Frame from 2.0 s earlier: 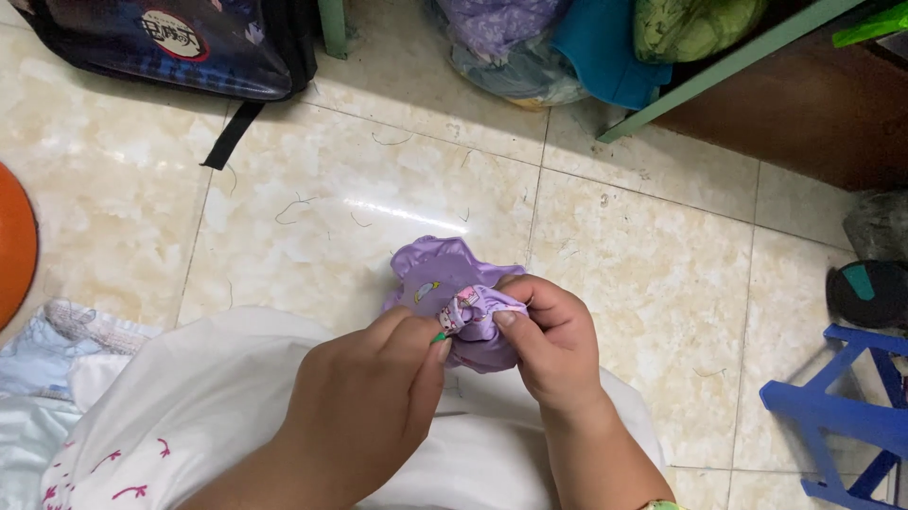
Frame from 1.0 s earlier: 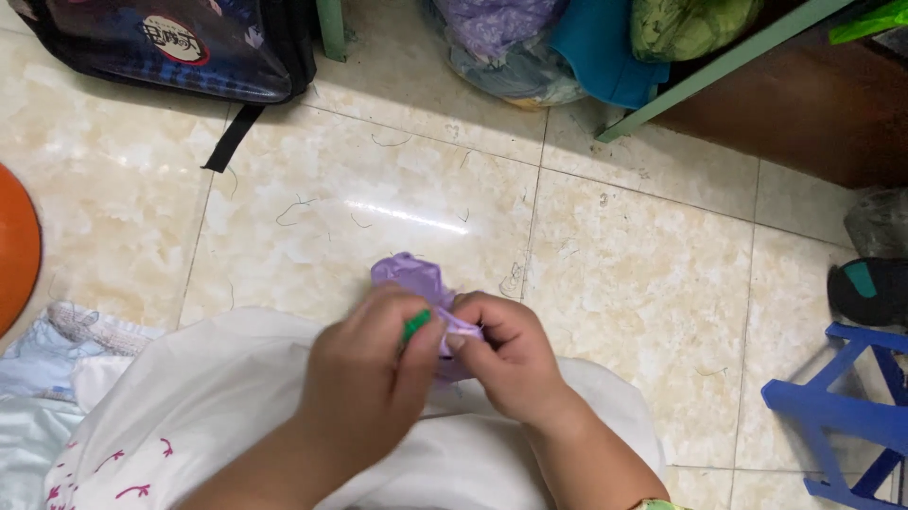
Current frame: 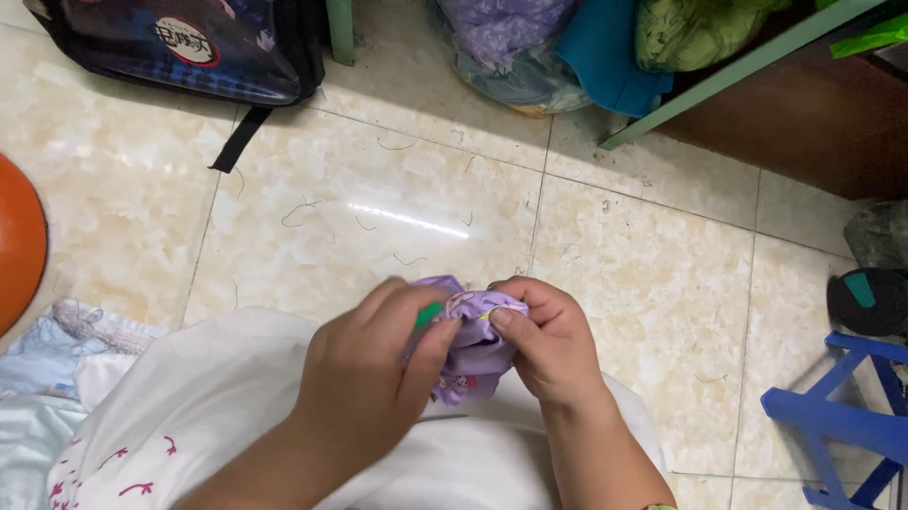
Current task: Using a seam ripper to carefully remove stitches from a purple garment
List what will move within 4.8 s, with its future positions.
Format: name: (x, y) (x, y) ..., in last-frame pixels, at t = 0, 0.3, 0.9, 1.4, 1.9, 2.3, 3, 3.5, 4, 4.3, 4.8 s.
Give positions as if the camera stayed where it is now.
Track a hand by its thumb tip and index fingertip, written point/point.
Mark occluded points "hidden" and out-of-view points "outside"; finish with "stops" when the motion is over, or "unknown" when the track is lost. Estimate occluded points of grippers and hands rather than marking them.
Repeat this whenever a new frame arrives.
purple garment with pale inside: (471, 337) (462, 295) (463, 308) (466, 323) (448, 281) (462, 315) (450, 302) (444, 294) (440, 307) (448, 294) (440, 302)
green-handled seam ripper: (431, 312) (448, 333) (449, 326) (437, 323) (418, 312) (424, 311) (445, 329) (442, 323) (430, 324) (447, 333) (445, 324)
left hand: (447, 328)/(448, 300) (444, 346)/(444, 337) (446, 339)/(448, 328) (454, 333)/(452, 324) (442, 323)/(445, 331) (437, 320)/(438, 329) (439, 347)/(441, 333) (437, 339)/(441, 329) (426, 341)/(434, 327) (439, 352)/(447, 336) (439, 341)/(444, 328)
right hand: (500, 316)/(488, 304) (507, 312)/(499, 298) (499, 314)/(490, 301) (487, 318)/(474, 310) (471, 328)/(467, 327) (486, 320)/(478, 328) (494, 319)/(485, 324) (477, 326)/(471, 333) (477, 328)/(470, 334) (500, 319)/(490, 325) (496, 322)/(487, 330)

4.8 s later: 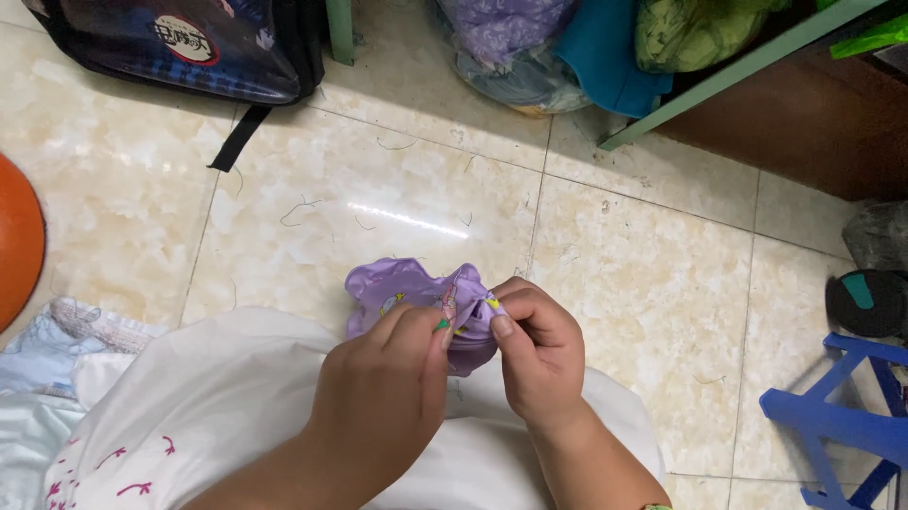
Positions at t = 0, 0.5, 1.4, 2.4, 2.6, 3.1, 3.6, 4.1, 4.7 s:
purple garment with pale inside: (440, 300) (448, 294) (444, 298) (459, 303) (452, 296) (430, 326) (417, 368) (415, 354) (436, 302)
green-handled seam ripper: (445, 323) (450, 334) (450, 337) (415, 311) (418, 306) (408, 301) (394, 288) (387, 264) (445, 342)
left hand: (439, 340)/(444, 327) (444, 354)/(448, 343) (446, 356)/(449, 348) (439, 330)/(437, 341) (443, 319)/(450, 325) (440, 316)/(444, 322) (423, 305)/(422, 314) (416, 277)/(420, 281) (442, 357)/(447, 331)
right hand: (496, 321)/(487, 329) (509, 323)/(496, 328) (503, 323)/(494, 328) (501, 325)/(501, 339) (495, 321)/(495, 290) (441, 321)/(447, 311) (486, 314)/(488, 337) (463, 325)/(456, 338) (508, 320)/(499, 324)

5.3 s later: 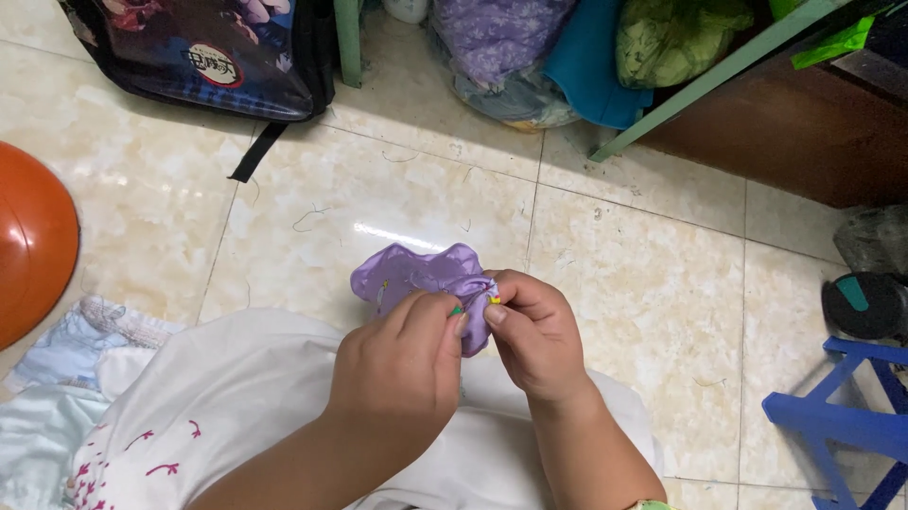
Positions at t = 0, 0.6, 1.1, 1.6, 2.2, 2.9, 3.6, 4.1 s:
purple garment with pale inside: (437, 278) (467, 319) (447, 294) (445, 325) (433, 275) (412, 270) (458, 303) (417, 329)
green-handled seam ripper: (458, 310) (422, 297) (428, 274) (418, 277) (452, 313) (444, 299) (415, 291) (398, 261)
left hand: (455, 325)/(458, 317) (444, 308)/(450, 315) (435, 285)/(438, 301) (429, 284)/(430, 293) (453, 332)/(457, 303) (451, 317)/(451, 300) (433, 310)/(455, 307) (421, 274)/(423, 287)
right hand: (491, 313)/(483, 316) (507, 309)/(497, 320) (472, 301)/(476, 299) (510, 294)/(502, 318) (517, 299)/(506, 304) (463, 328)/(456, 334) (513, 278)/(510, 276) (498, 294)/(486, 302)

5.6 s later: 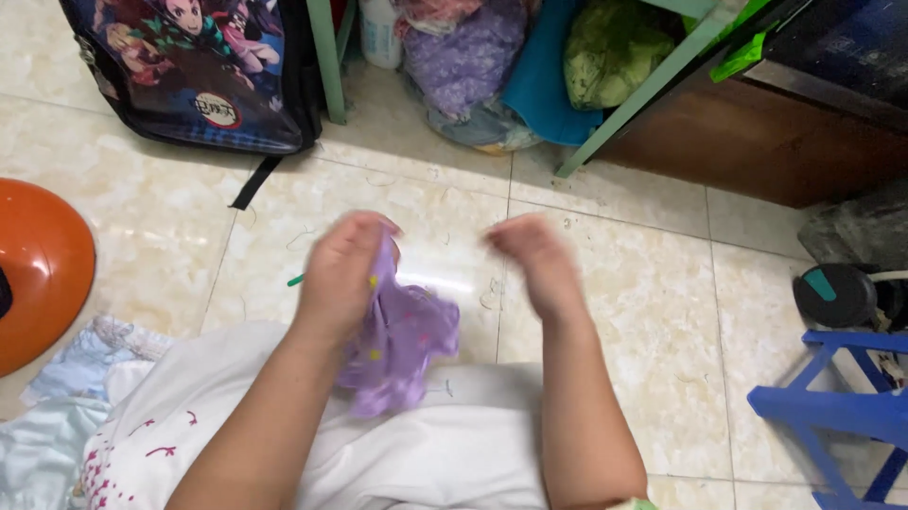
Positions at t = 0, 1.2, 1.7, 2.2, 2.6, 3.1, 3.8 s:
purple garment with pale inside: (397, 333) (411, 325) (468, 304) (455, 354) (393, 314) (390, 202) (426, 324)
left hand: (366, 218)/(391, 230) (319, 223)/(335, 244) (345, 349)/(359, 331) (399, 348)/(423, 335) (241, 264)/(238, 260) (431, 385)/(476, 317) (391, 285)/(390, 277)
right hand: (504, 220)/(492, 227) (447, 302)/(442, 292) (593, 228)/(581, 223) (470, 332)/(474, 335) (504, 338)/(513, 322) (537, 361)/(547, 359) (530, 204)/(522, 193)

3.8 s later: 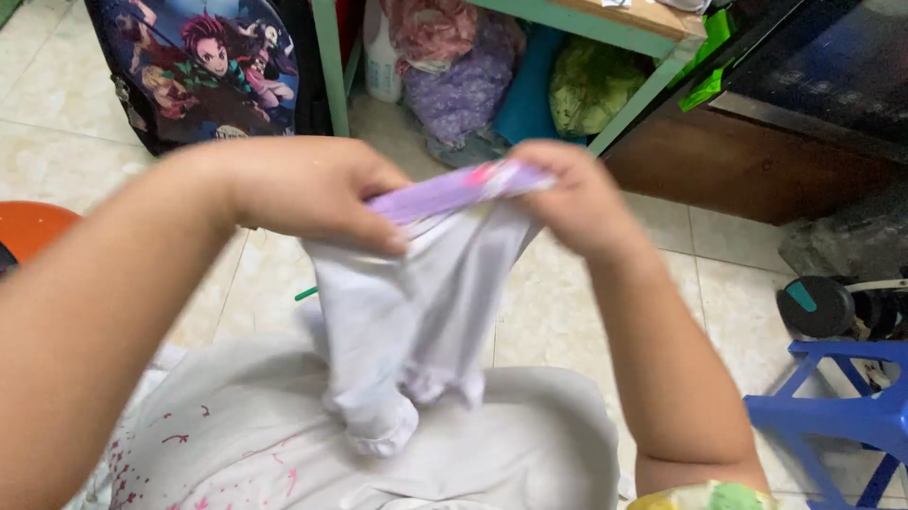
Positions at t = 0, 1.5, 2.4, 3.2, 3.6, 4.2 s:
purple garment with pale inside: (420, 290) (475, 264) (454, 273) (466, 260) (504, 251) (486, 280)
left hand: (389, 252)/(389, 249) (482, 280)/(483, 226) (453, 265)/(454, 260) (461, 279)/(462, 293) (288, 207)/(293, 208) (421, 242)/(424, 245)
right hand: (506, 190)/(498, 181) (519, 226)/(481, 230) (496, 231)/(455, 231) (532, 225)/(497, 211) (589, 212)/(556, 191) (574, 231)/(538, 209)

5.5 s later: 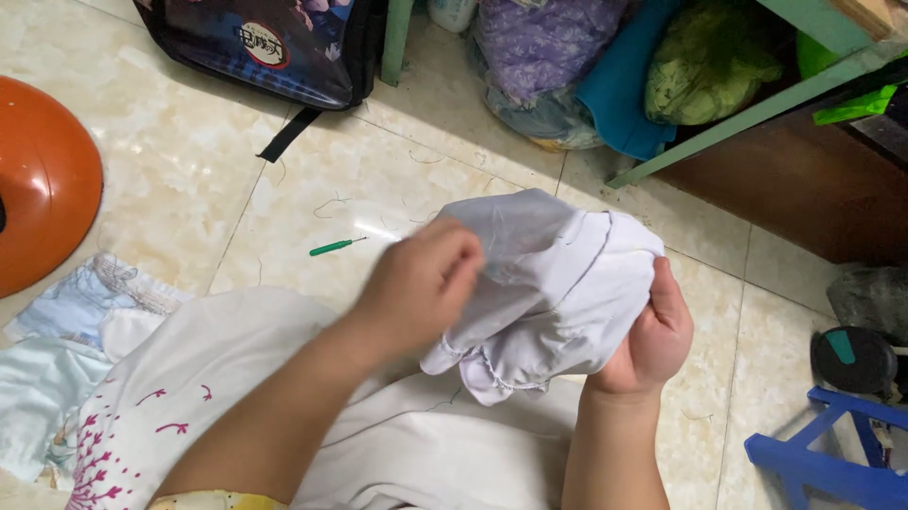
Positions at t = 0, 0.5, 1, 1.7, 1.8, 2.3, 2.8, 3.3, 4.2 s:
purple garment with pale inside: (546, 290) (552, 291) (543, 290) (554, 302) (559, 305) (570, 308) (569, 309) (575, 309) (528, 307)
left hand: (478, 264)/(476, 267) (492, 278)/(497, 279) (401, 203)/(398, 208) (472, 240)/(470, 257) (445, 230)/(443, 242) (494, 270)/(498, 254) (407, 245)/(416, 244) (473, 276)/(475, 279) (494, 284)/(506, 283)
right hand: (666, 271)/(629, 229) (664, 276)/(623, 234) (692, 276)/(655, 228) (693, 289)/(664, 242) (708, 287)/(673, 237) (697, 293)/(669, 243) (710, 290)/(676, 256) (721, 290)/(682, 252) (658, 248)/(568, 228)

